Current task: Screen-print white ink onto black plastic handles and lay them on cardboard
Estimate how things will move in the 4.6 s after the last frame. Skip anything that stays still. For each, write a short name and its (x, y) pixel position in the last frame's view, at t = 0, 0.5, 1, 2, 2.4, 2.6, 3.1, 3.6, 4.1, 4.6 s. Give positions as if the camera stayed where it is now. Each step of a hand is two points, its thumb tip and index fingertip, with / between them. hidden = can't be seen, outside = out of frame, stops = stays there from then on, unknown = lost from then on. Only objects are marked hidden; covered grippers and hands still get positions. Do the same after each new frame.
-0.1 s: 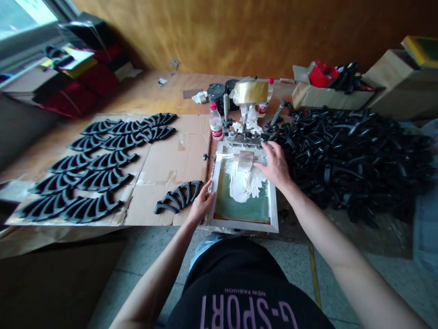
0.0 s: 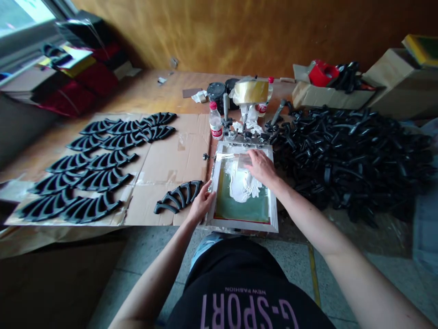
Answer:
yellow-edged printing screen frame: (243, 186) (243, 185) (252, 175) (272, 130) stops
ink-covered squeegee: (244, 161) (242, 192) (251, 130) stops
black plastic handle: hidden hidden hidden (154, 220) (153, 192) (151, 190) (155, 191) (154, 165) (135, 150) hidden
nested row of black plastic handles: (182, 196) (182, 196) (182, 196) (170, 200) (169, 187) (168, 185) (167, 185) (167, 168) (151, 149) (148, 146)
left hand: (216, 193)/(211, 182) (216, 192)/(212, 183) (198, 164)/(210, 167) (162, 215)/(169, 221) (160, 193)/(162, 201) (158, 191)/(158, 197) (181, 195)/(175, 187) (172, 183)/(172, 172) (160, 157)/(154, 152) (161, 154)/(151, 147)
right hand: (249, 167)/(248, 159) (248, 196)/(241, 196) (279, 140)/(279, 134) (183, 203)/(186, 198) (178, 205)/(180, 198) (181, 205)/(183, 200) (182, 205)/(184, 203) stops

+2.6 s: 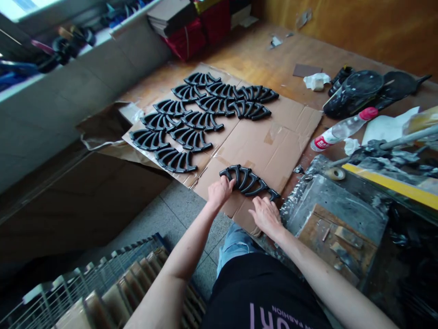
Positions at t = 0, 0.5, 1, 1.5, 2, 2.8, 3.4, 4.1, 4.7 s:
yellow-edged printing screen frame: (407, 183) (407, 183) (407, 183) (407, 183) (407, 183) (407, 183) (369, 184) (308, 214) (318, 225)
ink-covered squeegee: outside outside outside outside outside outside outside (371, 270) (417, 235)
black plastic handle: (227, 174) (227, 175) (236, 147) (227, 123) hidden hidden hidden hidden hidden
nested row of black plastic handles: (247, 181) (245, 179) (249, 158) (242, 128) (244, 126) (244, 132) stops
left hand: (235, 181)/(228, 182) (253, 196)/(249, 183) (247, 176)/(250, 164) (245, 142)/(241, 132) (251, 141)/(244, 127) unknown

